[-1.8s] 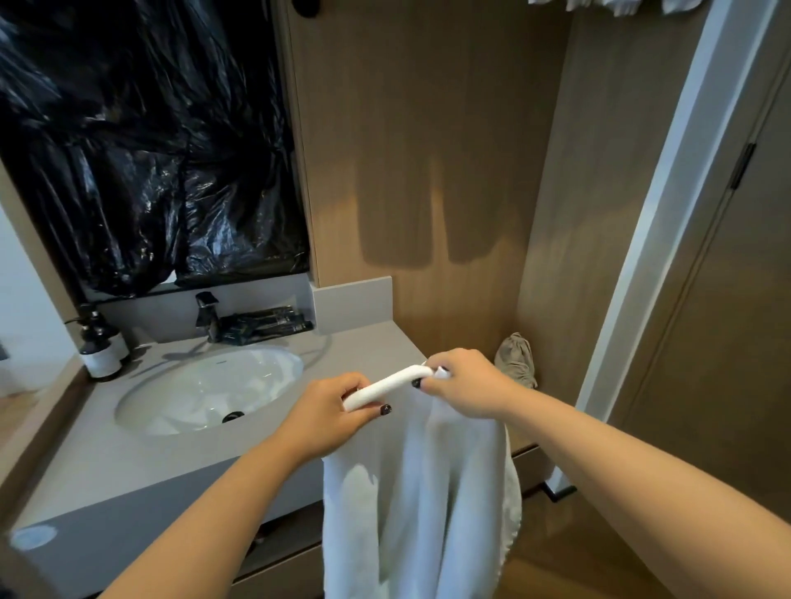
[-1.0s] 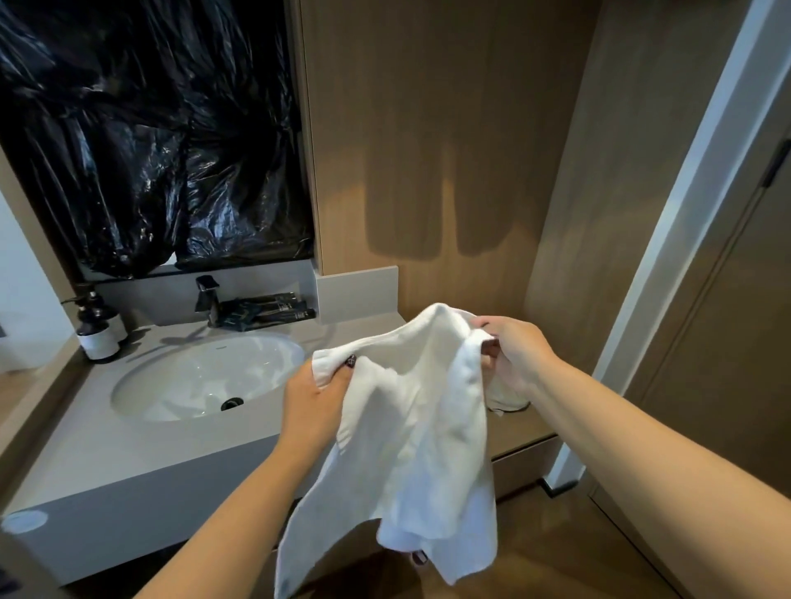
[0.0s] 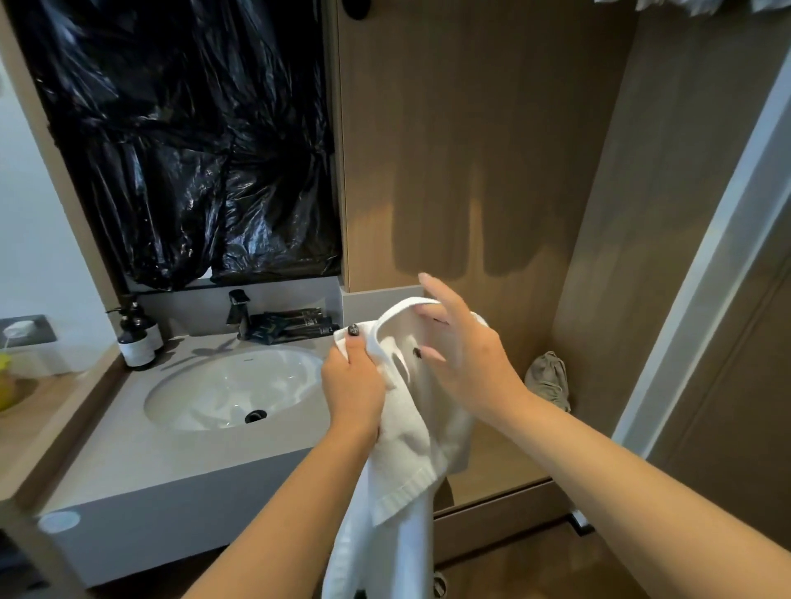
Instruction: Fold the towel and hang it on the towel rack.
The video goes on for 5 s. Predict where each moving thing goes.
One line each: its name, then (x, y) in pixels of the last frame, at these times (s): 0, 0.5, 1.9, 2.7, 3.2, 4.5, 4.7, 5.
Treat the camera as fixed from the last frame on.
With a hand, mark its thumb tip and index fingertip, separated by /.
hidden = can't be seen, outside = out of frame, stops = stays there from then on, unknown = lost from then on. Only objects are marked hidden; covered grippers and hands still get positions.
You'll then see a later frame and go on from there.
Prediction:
white towel: (402, 445) (401, 476) (420, 496) (406, 493) (391, 459) (432, 462) (440, 467) (446, 472)
left hand: (349, 334)/(368, 349) (357, 350)/(370, 371) (375, 381)/(394, 388) (380, 386)/(392, 376) (374, 318)/(382, 313) (336, 374)/(337, 374) (331, 359)/(328, 362) (321, 341)/(326, 343)
right hand: (415, 352)/(417, 288) (396, 438)/(377, 409) (383, 373)/(402, 385) (423, 377)/(432, 384) (491, 469)/(462, 461) (577, 379)/(571, 381) (579, 363)/(576, 368) (593, 354)/(588, 353)

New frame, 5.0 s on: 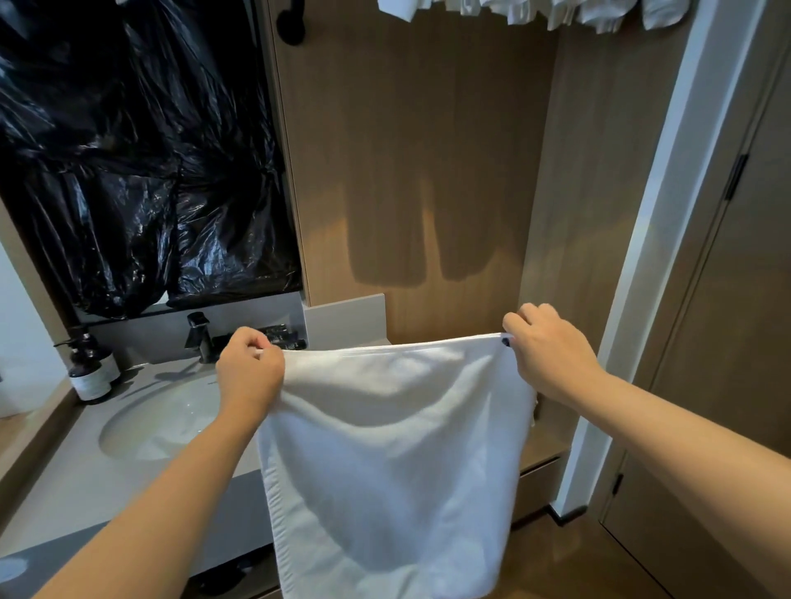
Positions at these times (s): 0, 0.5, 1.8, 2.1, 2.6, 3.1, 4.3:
white towel: (393, 467) (446, 473) (358, 402) (354, 396) (358, 403) (355, 403) (365, 421)
left hand: (267, 353)/(271, 354) (372, 411)/(333, 407) (283, 361)/(282, 367) (328, 373)/(315, 356) (339, 378)/(328, 365) (374, 382)/(372, 366) (409, 398)/(401, 383)
right hand: (523, 343)/(518, 342) (551, 359)/(545, 350) (399, 328)/(396, 325) (366, 370)/(360, 347) (383, 363)/(394, 347) (406, 380)/(412, 368) (451, 477)/(453, 478)

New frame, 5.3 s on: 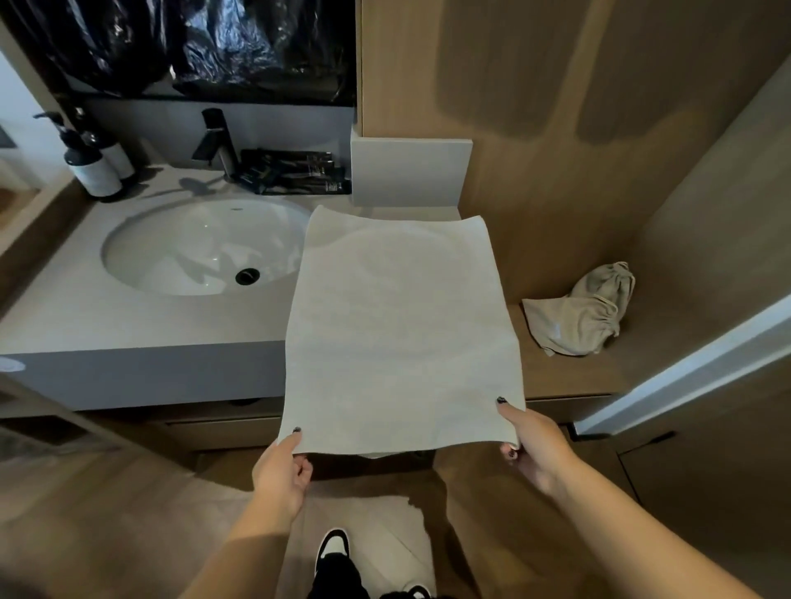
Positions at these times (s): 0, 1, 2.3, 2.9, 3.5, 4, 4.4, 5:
white towel: (400, 336) (417, 356) (435, 299) (406, 274) (412, 271) (412, 255) (403, 263) (395, 249)
left hand: (307, 439)/(305, 437) (338, 446)/(330, 455) (323, 276)/(323, 278) (327, 219)/(329, 215) (327, 241)/(338, 234) (328, 206)/(327, 215) (327, 219)/(325, 221) (313, 211)/(311, 219)
right hand: (495, 405)/(485, 411) (525, 403)/(513, 403) (556, 284)/(543, 289) (504, 224)/(498, 219) (479, 236)/(470, 227) (492, 208)/(486, 205) (463, 224)/(469, 215) (453, 197)/(457, 198)

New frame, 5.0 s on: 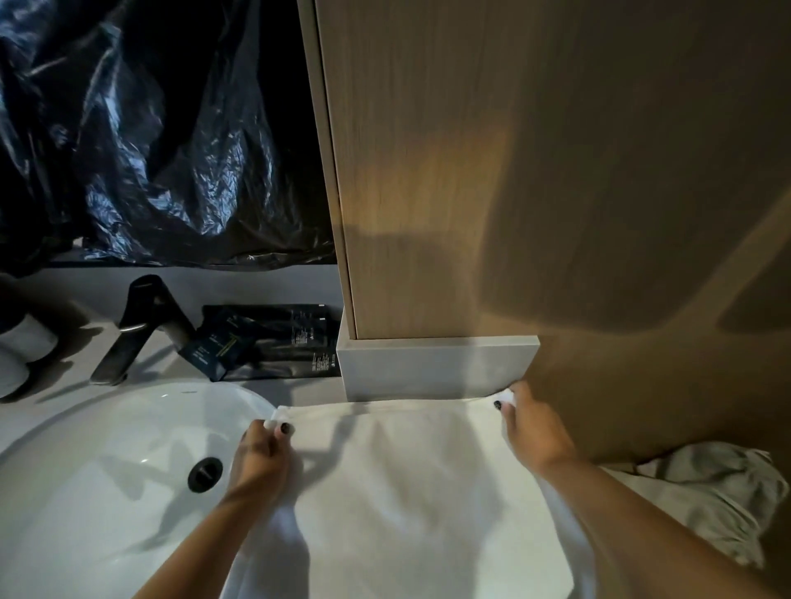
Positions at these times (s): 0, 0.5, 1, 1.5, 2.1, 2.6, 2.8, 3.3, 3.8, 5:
white towel: (408, 506) (402, 491) (394, 492) (402, 545) (404, 535) (392, 529) (398, 524) (394, 543) (398, 539) (401, 527)
left hand: (283, 426)/(280, 441) (284, 403)/(276, 406) (284, 415)/(276, 419) (327, 440)/(298, 397) (370, 510)/(363, 443) (358, 486)/(335, 420) (350, 474)/(330, 419) (358, 553)/(355, 484) (322, 584)/(339, 520) outside/(389, 542)
right hand: (503, 400)/(509, 395) (509, 396)/(513, 399) (507, 417)/(520, 426) (496, 430)/(506, 412) (398, 504)/(409, 445) (467, 463)/(507, 418) (465, 457)/(498, 421) (387, 545)/(424, 484) (462, 581)/(479, 504) outside/(458, 541)

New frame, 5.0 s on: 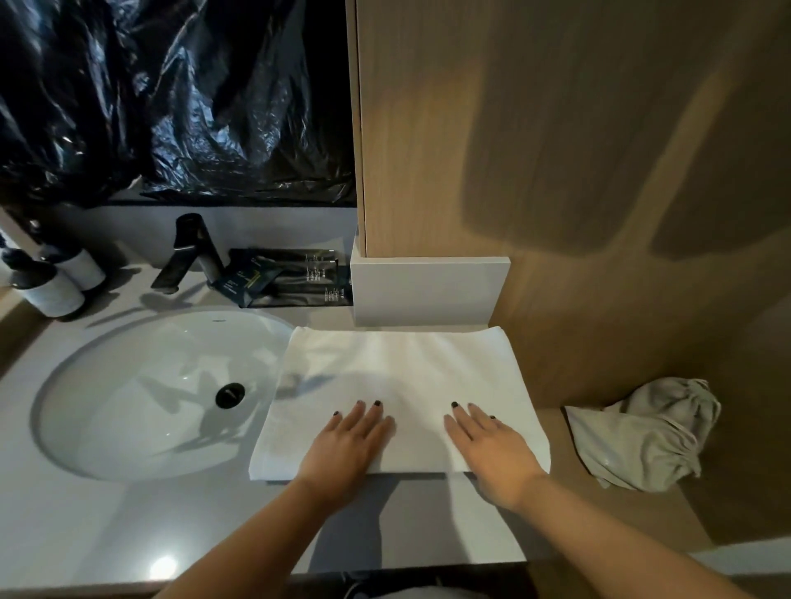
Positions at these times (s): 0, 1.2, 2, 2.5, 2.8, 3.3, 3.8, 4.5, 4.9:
white towel: (400, 403) (405, 386) (404, 391) (399, 383) (395, 381) (399, 374) (405, 377) (403, 404) (375, 424)
left hand: (371, 459)/(391, 412) (311, 350)/(283, 371) (307, 377)/(299, 382) (301, 367)/(300, 372) (290, 366)/(281, 374) (368, 367)/(355, 330) (357, 357)/(334, 335) (412, 388)/(393, 377) (383, 409)/(368, 399)
right hand: (474, 462)/(445, 412) (517, 357)/(517, 366) (517, 364)/(515, 376) (512, 343)/(514, 364) (501, 338)/(512, 357) (395, 372)/(398, 339) (452, 351)/(478, 329) (492, 360)/(518, 360) (405, 415)/(421, 396)

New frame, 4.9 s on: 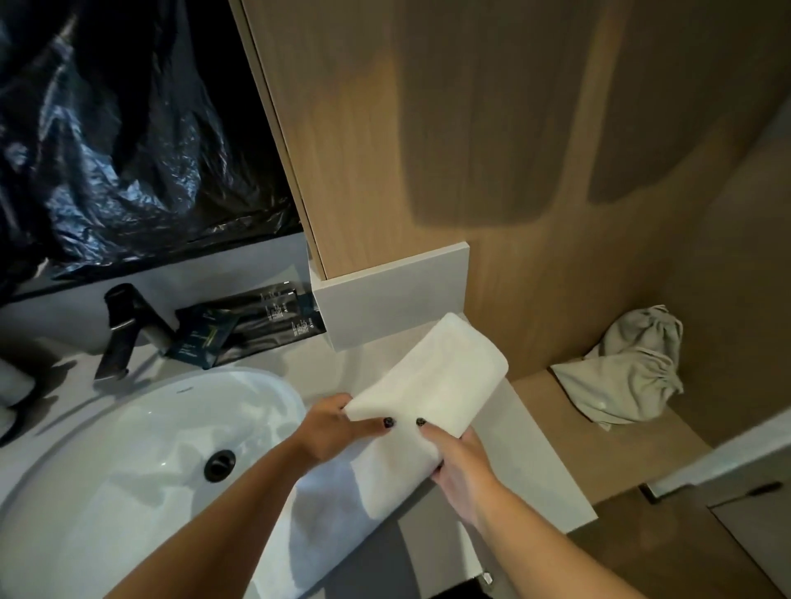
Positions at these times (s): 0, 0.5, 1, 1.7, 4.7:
white towel: (386, 447) (435, 444) hidden hidden hidden
left hand: (390, 428)/(370, 423) (435, 450)/(426, 406) unknown
right hand: (414, 427)/(423, 403) (466, 410)/(465, 343) unknown

